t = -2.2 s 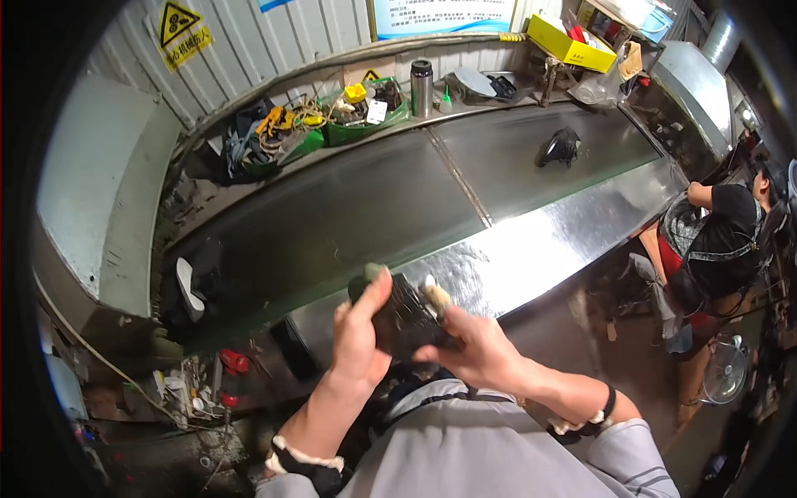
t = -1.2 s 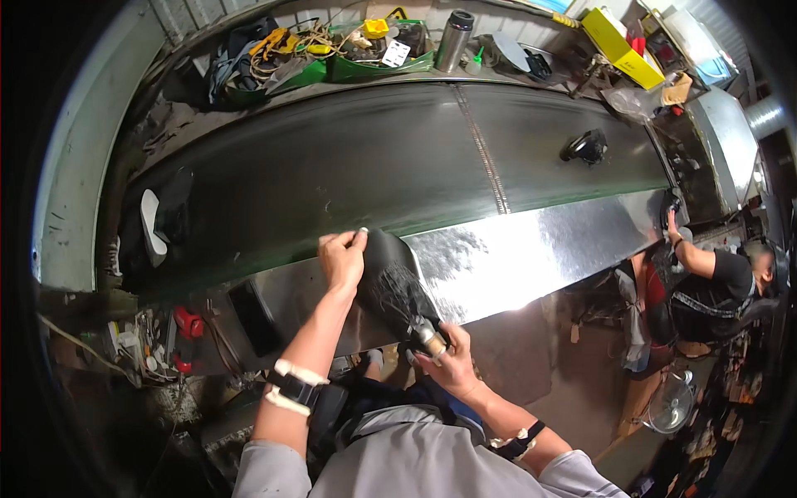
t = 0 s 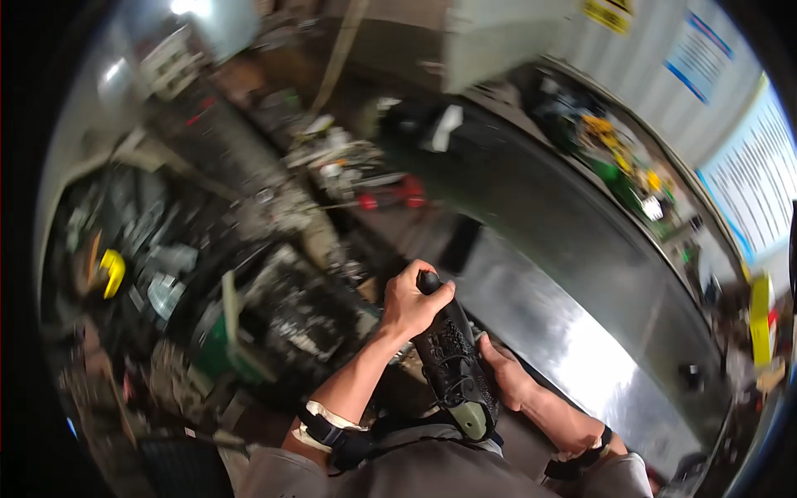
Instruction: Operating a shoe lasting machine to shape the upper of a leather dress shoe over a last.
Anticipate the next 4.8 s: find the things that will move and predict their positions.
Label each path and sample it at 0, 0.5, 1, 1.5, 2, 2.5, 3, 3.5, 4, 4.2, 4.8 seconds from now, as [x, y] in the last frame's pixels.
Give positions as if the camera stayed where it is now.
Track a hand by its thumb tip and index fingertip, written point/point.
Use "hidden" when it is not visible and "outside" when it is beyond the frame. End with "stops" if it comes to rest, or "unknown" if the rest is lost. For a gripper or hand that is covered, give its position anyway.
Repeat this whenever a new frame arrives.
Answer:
black leather shoe upper: [448, 349] [172, 394] [148, 347] [150, 319] [162, 311] [165, 312] [164, 316] [163, 316] [163, 316] [163, 316] hidden
green shoe last: [468, 418] [193, 441] [169, 389] [167, 354] [184, 349] [188, 350] [184, 351] [183, 349] [183, 349] [183, 349] hidden
left hand: [451, 285]/[432, 279] [160, 315]/[175, 320] [171, 358]/[182, 355] [172, 332]/[180, 336] [187, 334]/[197, 334] [190, 335]/[203, 334] [187, 334]/[197, 328] [231, 449]/[237, 446] [168, 361]/[175, 352] [385, 382]/[388, 356] [479, 289]/[478, 273]
right hand: [483, 335]/[461, 340] [229, 359]/[243, 366] [199, 316]/[203, 307] [193, 292]/[210, 284] [206, 294]/[216, 283] [205, 297]/[219, 287] [203, 292]/[213, 293] [376, 316]/[380, 319] [328, 321]/[333, 326] [361, 321]/[325, 333] [547, 333]/[538, 334]

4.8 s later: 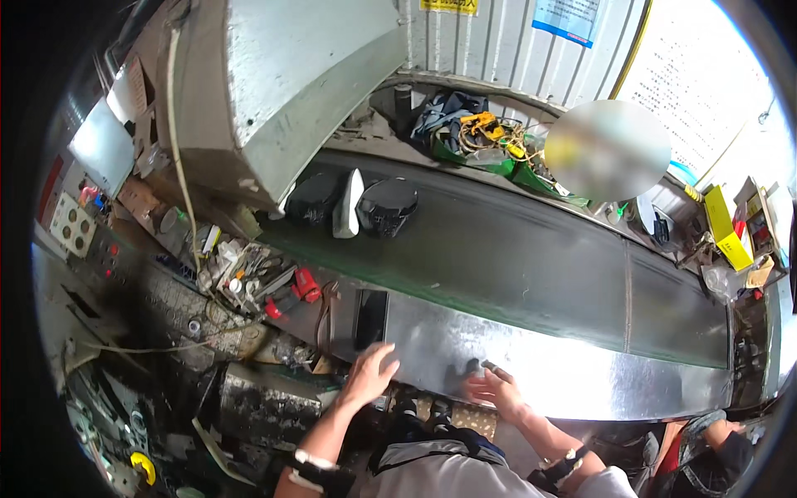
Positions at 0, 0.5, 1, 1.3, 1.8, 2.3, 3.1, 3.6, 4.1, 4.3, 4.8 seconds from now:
black leather shoe upper: [157, 483] [157, 483] [157, 483] [157, 483] [157, 483] [157, 483] [157, 483] [157, 483] [157, 483] [157, 483] [145, 470]
black leather shoe upper: [387, 207] [379, 201] [461, 316] [459, 311] [518, 354] [531, 366] [463, 354] [466, 376] [436, 391] [389, 414] [234, 487]
green shoe last: [347, 204] [347, 204] [351, 204] [383, 224] [462, 320] [474, 345] [470, 393] [479, 412] [456, 435] [420, 464] outside
left hand: [397, 363]/[391, 346] [391, 241]/[392, 231] [354, 233]/[331, 215] [369, 254]/[364, 226] [466, 375]/[479, 371] [485, 377]/[483, 374] [453, 297]/[447, 300] [468, 334]/[445, 324] [422, 340]/[409, 342] [358, 360]/[347, 362] [159, 463]/[150, 482]
right hand: [487, 370]/[482, 369] [518, 341]/[522, 340] [498, 362]/[512, 373] [478, 350]/[505, 357] [547, 395]/[546, 384] [558, 397]/[555, 385] [448, 411]/[482, 388] [467, 422]/[490, 396] [478, 391]/[490, 367] [416, 391]/[411, 384] [239, 472]/[237, 459]

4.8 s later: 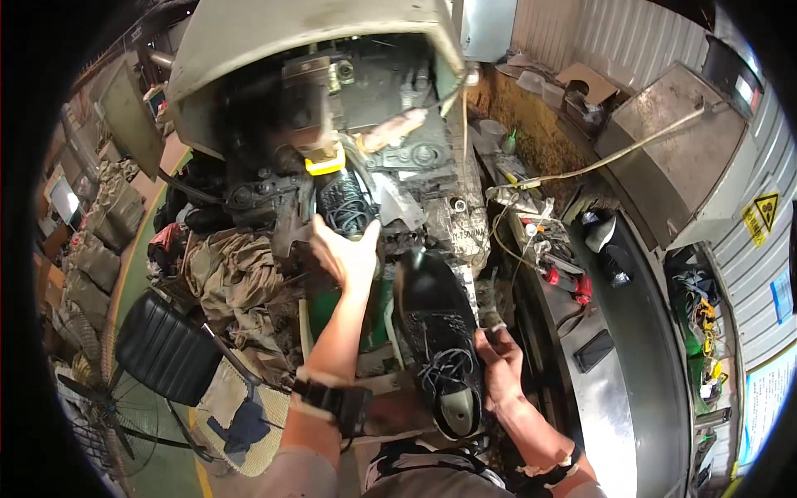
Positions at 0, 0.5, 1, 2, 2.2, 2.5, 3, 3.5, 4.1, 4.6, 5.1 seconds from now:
black leather shoe upper: [346, 207] hidden hidden hidden hidden hidden hidden hidden [255, 358] [405, 332] [589, 411]
green shoe last: hidden hidden hidden hidden hidden hidden hidden hidden [307, 383] [442, 382] [597, 419]
black leather shoe upper: [438, 334] [356, 266] [353, 240] [356, 243] [356, 242] [357, 243] [357, 247] [357, 247] [357, 247] [357, 247] hidden
green shoe last: [457, 410] [376, 337] [359, 288] [362, 300] stops
left hand: [367, 225]/[319, 214] [331, 312]/[319, 290] [339, 253]/[348, 256] [339, 266]/[350, 275] [338, 268]/[348, 277] [338, 262]/[349, 269] [306, 395]/[308, 396] [379, 365]/[374, 348] [209, 330]/[217, 318] [362, 270]/[385, 272] [579, 365]/[576, 372]
right hand: [479, 334]/[480, 323] [405, 276]/[409, 270] [395, 250]/[405, 249] [394, 256]/[396, 251] [394, 255]/[392, 252] [396, 252]/[390, 254] [493, 341]/[494, 345] [462, 284]/[465, 277] [390, 367]/[391, 334] [437, 433]/[493, 350] [606, 430]/[613, 420]

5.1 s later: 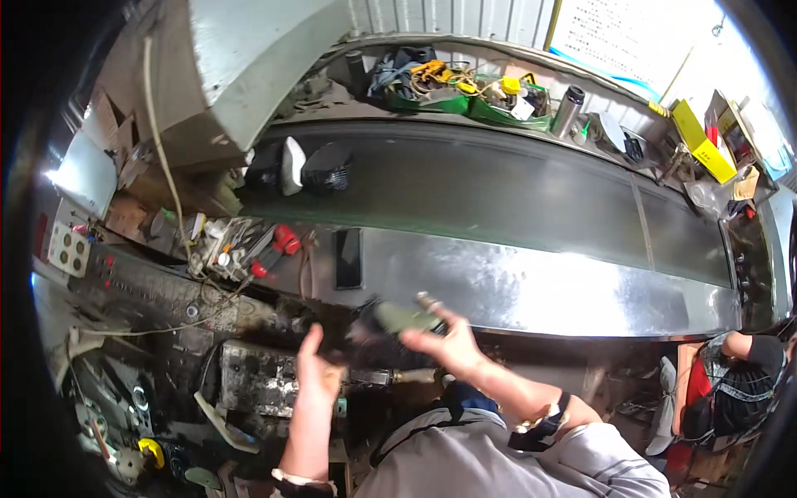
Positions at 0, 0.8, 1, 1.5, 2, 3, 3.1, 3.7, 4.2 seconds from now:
black leather shoe upper: [380, 334] [614, 233] stops
green shoe last: [405, 320] [611, 234] stops
black leather shoe upper: [327, 168] [327, 168] [341, 166] [438, 223] [485, 253] [453, 275] [452, 273] [451, 304] [399, 334]
green shoe last: [291, 166] [291, 166] [291, 166] [301, 163] [376, 184] [460, 317] [458, 314] [467, 342] [440, 384]
left hand: [315, 326]/[332, 321] [358, 222]/[348, 204] [351, 189]/[341, 166] [311, 184]/[287, 172] [363, 217]/[375, 197] [444, 240]/[439, 245] [443, 235]/[437, 240] [451, 265]/[432, 258] [373, 280]/[361, 279]
right hand: [407, 337]/[422, 298] [529, 272]/[541, 262] [476, 249]/[486, 239] [473, 251]/[480, 250] [522, 288]/[522, 284] [452, 359]/[452, 341] [450, 353]/[455, 333] [450, 363]/[480, 326] [425, 315]/[415, 331]

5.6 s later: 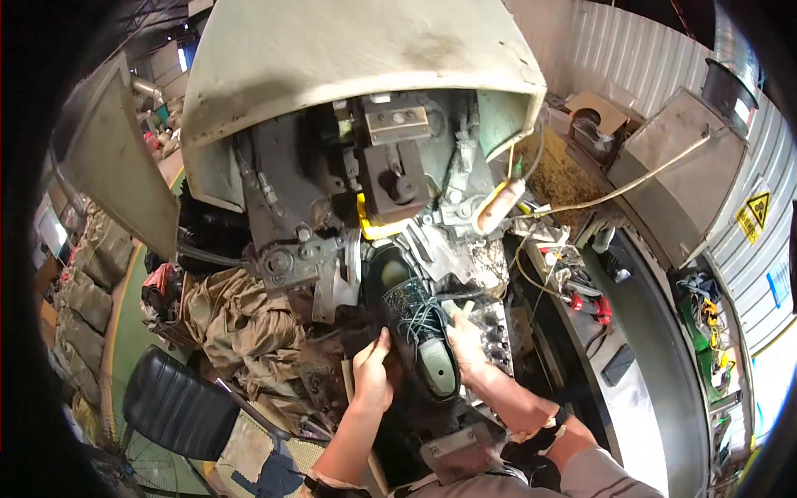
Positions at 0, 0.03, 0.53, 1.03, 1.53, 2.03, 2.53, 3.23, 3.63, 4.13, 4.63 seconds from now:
black leather shoe upper: hidden hidden hidden hidden hidden hidden [383, 452] [530, 399] [632, 399] [679, 441] [688, 474]
green shoe last: hidden hidden hidden hidden hidden hidden hidden [552, 433] [645, 419] [675, 443] [688, 473]
black leather shoe upper: [408, 311] [405, 308] [398, 297] [397, 299] [404, 303] stops
black leather shoe upper: [619, 268] [619, 268] [619, 268] [619, 268] [619, 268] [619, 268] [619, 268] [619, 268] [619, 268] [619, 268] [627, 287]
left hand: [381, 335]/[397, 337] [381, 331]/[394, 332] [378, 329]/[390, 334] [375, 330]/[387, 330] [375, 327]/[391, 322] [399, 413]/[381, 412] [386, 453]/[369, 436] [472, 342]/[485, 347] [606, 357]/[595, 362] [601, 385]/[599, 376] [611, 299]/[623, 271]
right hand: [437, 319]/[443, 303] [431, 315]/[439, 299] [430, 306]/[434, 296] [430, 311]/[430, 304] [435, 309]/[431, 309] [480, 337]/[479, 331] [431, 367]/[433, 319] [544, 471]/[576, 397] [635, 432]/[665, 400] [681, 458]/[688, 455] [651, 433]/[654, 432]

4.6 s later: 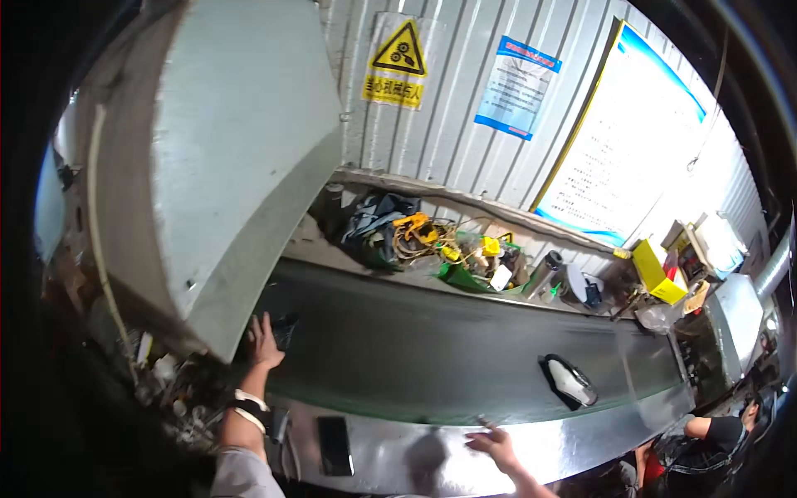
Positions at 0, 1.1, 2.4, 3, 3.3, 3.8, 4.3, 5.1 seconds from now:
black leather shoe upper: [279, 331] [456, 428] [442, 461] [440, 485] outside hidden hidden hidden
green shoe last: hidden [343, 361] [469, 494] outside outside hidden hidden hidden
left hand: [282, 354]/[263, 314] [324, 390]/[332, 371] [416, 420]/[408, 423] [431, 449]/[412, 450] outside/[355, 495] unknown
right hand: [475, 436]/[479, 419] [491, 447]/[484, 433] outside/[484, 479] outside/[481, 479] outside/[418, 492] unknown

